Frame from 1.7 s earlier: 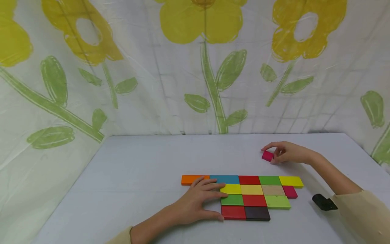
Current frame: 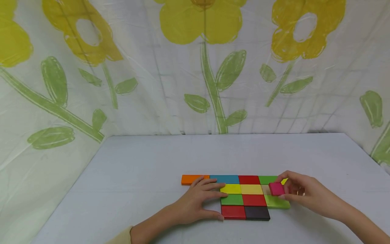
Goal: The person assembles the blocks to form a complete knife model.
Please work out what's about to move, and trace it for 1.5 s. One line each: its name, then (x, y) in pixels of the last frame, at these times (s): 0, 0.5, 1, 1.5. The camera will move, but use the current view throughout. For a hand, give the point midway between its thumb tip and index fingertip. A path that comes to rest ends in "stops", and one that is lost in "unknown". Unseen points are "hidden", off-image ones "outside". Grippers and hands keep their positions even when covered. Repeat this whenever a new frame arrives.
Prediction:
small magenta square block: (277, 188) (277, 209) (275, 212) (275, 213)
right hand: (276, 191) (277, 211) (275, 214) (275, 215)

